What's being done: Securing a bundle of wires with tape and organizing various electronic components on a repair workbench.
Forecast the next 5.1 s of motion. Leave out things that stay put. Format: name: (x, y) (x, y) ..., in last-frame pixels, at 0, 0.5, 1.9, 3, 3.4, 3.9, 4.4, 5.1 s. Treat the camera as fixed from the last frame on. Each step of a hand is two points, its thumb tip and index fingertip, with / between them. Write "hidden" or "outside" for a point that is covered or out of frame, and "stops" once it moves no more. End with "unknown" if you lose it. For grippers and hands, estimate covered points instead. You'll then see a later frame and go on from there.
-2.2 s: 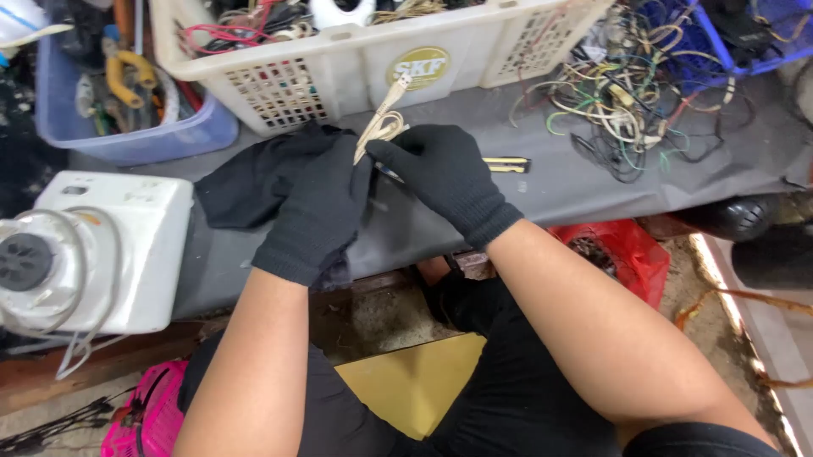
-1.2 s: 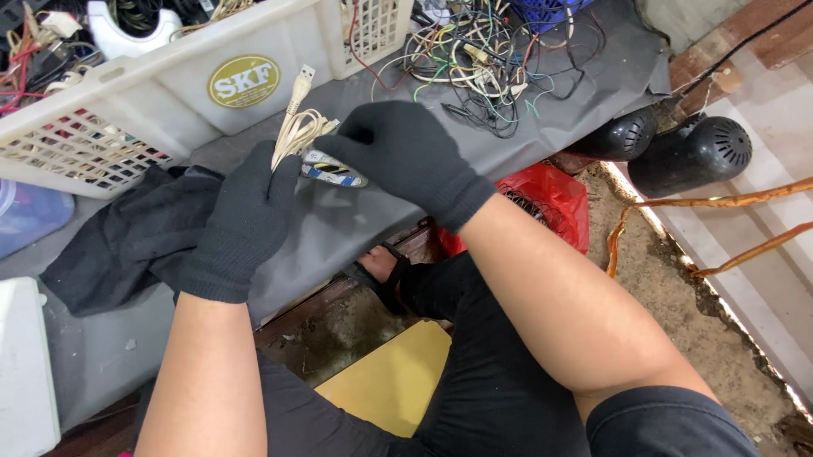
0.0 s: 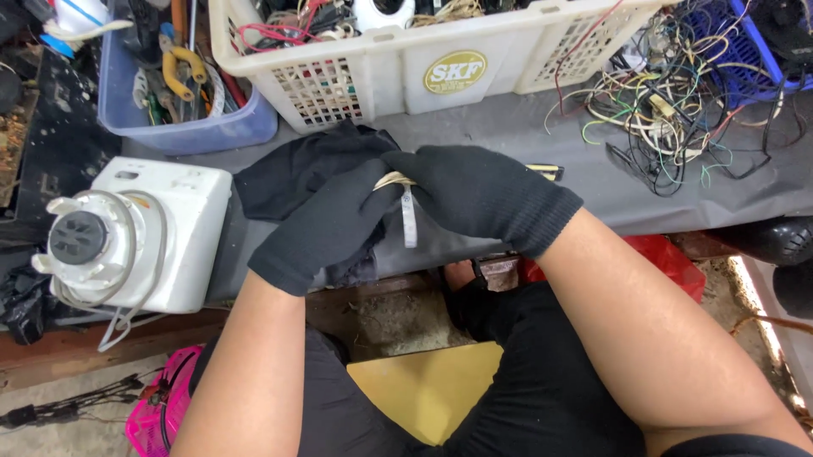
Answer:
coiled cream USB cable: (395, 180) (402, 169) (330, 193) (306, 191) (309, 199) (328, 160) (335, 140) (330, 137)
roll of clear tape with blue and white core: (409, 216) (422, 201) (321, 175) (279, 156) (273, 156) (286, 145) (342, 173) (349, 184)
left hand: (405, 186)/(399, 150) (410, 180)/(403, 154) (329, 165)/(344, 158) (298, 170)/(299, 160) (290, 164)/(292, 166) (312, 181)/(309, 176) (348, 209)/(349, 200) (353, 209)/(361, 200)
right hand: (415, 191)/(386, 158) (408, 168)/(387, 143) (321, 180)/(331, 177) (297, 184)/(315, 174) (307, 197)/(324, 183) (328, 168)/(345, 151) (352, 141)/(350, 135) (338, 137)/(340, 130)

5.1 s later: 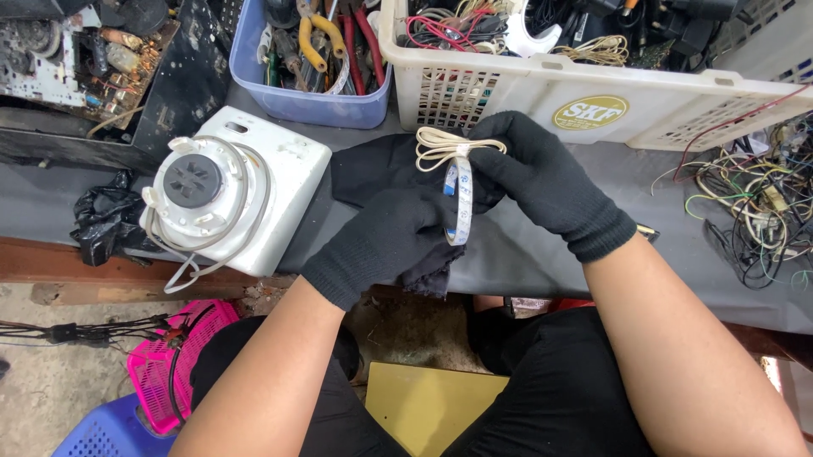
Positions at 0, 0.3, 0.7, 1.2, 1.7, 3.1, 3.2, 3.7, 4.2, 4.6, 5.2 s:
coiled cream USB cable: (457, 149) (455, 150) (453, 155) (445, 169) (435, 198) (507, 133) (541, 119) (666, 37) (650, 36) (646, 47) (671, 47)
roll of clear tape with blue and white core: (459, 199) (454, 200) (452, 201) (446, 201) (432, 180) (533, 190) (555, 180) (667, 121) (645, 132) (622, 134) (619, 138)
left hand: (458, 226)/(465, 217) (457, 220)/(453, 220) (441, 217)/(440, 217) (408, 182)/(429, 174) (394, 159)/(410, 155) (521, 228)/(543, 201) (542, 235)/(542, 216) (660, 178)/(657, 157) (655, 178)/(635, 186) (629, 177)/(624, 156) (646, 62)/(628, 67)
right hand: (468, 152)/(467, 144) (471, 149)/(470, 127) (462, 157)/(450, 155) (465, 168)/(456, 169) (451, 202)/(450, 192) (517, 150)/(522, 123) (555, 151)/(564, 112) (696, 51)/(687, 47) (686, 47)/(675, 39) (695, 56)/(662, 42) (653, 65)/outside

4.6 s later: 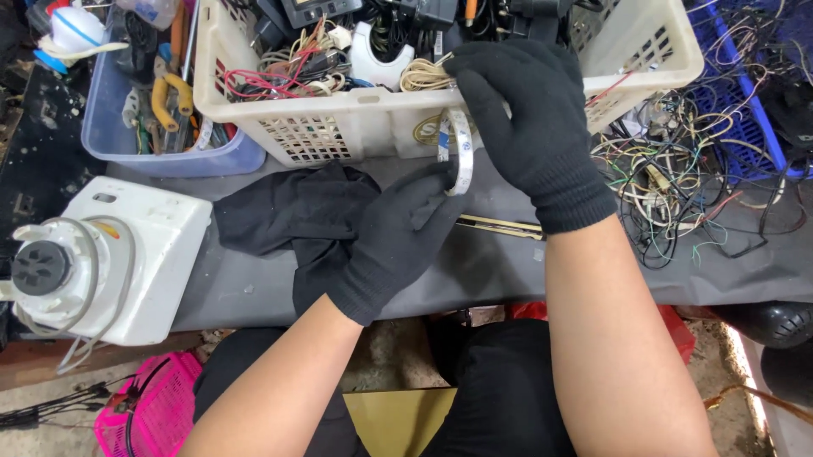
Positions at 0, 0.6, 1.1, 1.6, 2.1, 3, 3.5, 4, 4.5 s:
coiled cream USB cable: (429, 74) (470, 65) (468, 69) (475, 71) (471, 64) (460, 53) (458, 55) (457, 59) (460, 62)
cream and black utility knife: (500, 226) (500, 226) (500, 226) (472, 219) (538, 144) (482, 79) (480, 80) (498, 81) (520, 165)
left hand: (461, 195)/(461, 173) (443, 85)/(446, 86) (443, 83)/(440, 81) (450, 80)/(445, 88) (448, 69)/(420, 102) (449, 68)/(400, 97) (447, 70)/(414, 104) (443, 70)/(419, 104) (445, 56)/(436, 66)
right hand: (468, 78)/(450, 65) (458, 84)/(480, 15) (564, 87)/(556, 81) (489, 231)/(483, 224) (548, 156)/(545, 142) (524, 66)/(527, 89) (533, 39)/(484, 52) (571, 41)/(514, 66) (543, 172)/(536, 176)

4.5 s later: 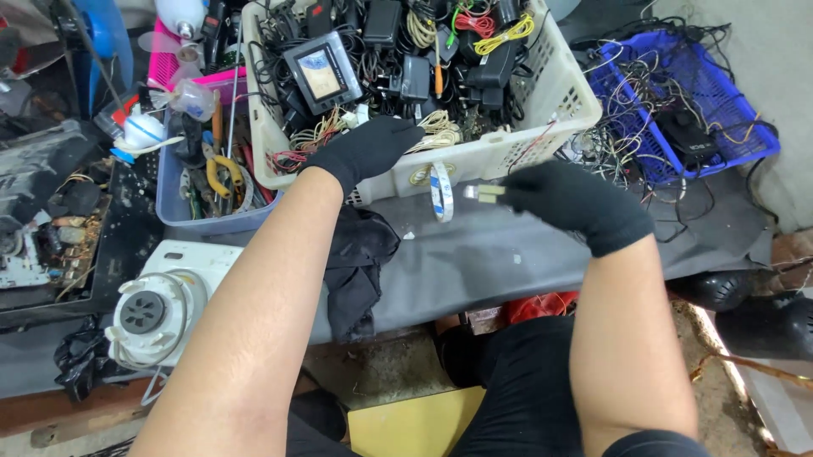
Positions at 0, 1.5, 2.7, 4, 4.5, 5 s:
cream and black utility knife: (489, 192) (428, 207) (502, 190) (660, 198) stops
white power cord with red inline switch: hidden hidden hidden (589, 193) (583, 182) (538, 142)
tangle of thin multicolored wires: (610, 163) (610, 163) (610, 163) (625, 153) (617, 177) (613, 173)
left hand: (426, 129)/(419, 131) (435, 147)/(422, 131) (441, 78)/(439, 80) (571, 205)/(583, 171) (571, 176)/(569, 177) (489, 132)/(496, 164)
right hand: (502, 195)/(500, 198) (426, 235)/(423, 215) (467, 203)/(451, 200) (581, 202)/(594, 187) (644, 169)/(646, 160) (649, 164)/(656, 155)

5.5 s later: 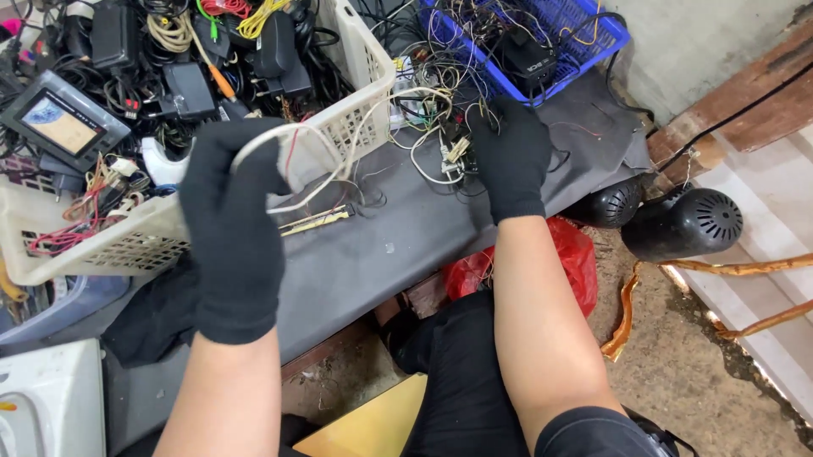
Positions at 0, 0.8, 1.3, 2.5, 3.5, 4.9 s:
white power cord with red inline switch: (311, 152) (381, 184) (376, 169) (407, 221) (402, 175) (150, 164)
tangle of thin multicolored wires: (445, 133) (462, 142) (464, 131) (469, 103) (469, 111) (437, 125)
left hand: (274, 148)/(282, 138) (373, 156)/(378, 165) (336, 146)/(350, 141) (411, 194)/(402, 168) (389, 130)/(386, 155) outside/(67, 199)
right hand: (472, 109)/(494, 100) (350, 209)/(356, 207) (417, 162)/(417, 129) (424, 133)/(442, 95) (435, 111)/(430, 109) (442, 140)/(456, 152)

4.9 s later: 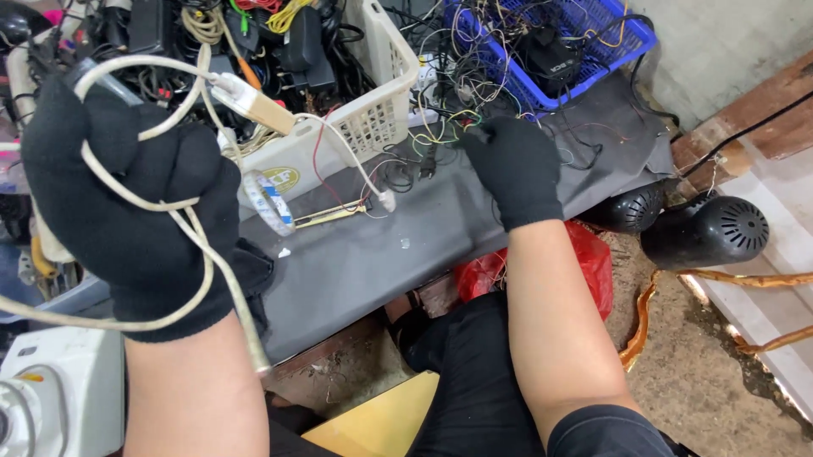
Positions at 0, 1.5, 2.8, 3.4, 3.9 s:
black cloth rag: (250, 279) (250, 279) (250, 279) (178, 338) (183, 329)
white power cord with red inline switch: (191, 140) (106, 308) (90, 357) (124, 331) (127, 327)
tangle of thin multicolored wires: (457, 121) (359, 207) stops
left hand: (58, 101)/(113, 170) (121, 314)/(79, 296) (124, 375)/(127, 366) (130, 332)/(121, 327) (129, 328)/(113, 326)
right hand: (462, 135)/(475, 149) (78, 326)/(119, 315) (42, 278)/(57, 324) (192, 382)/(180, 351) (196, 307)/(173, 302)

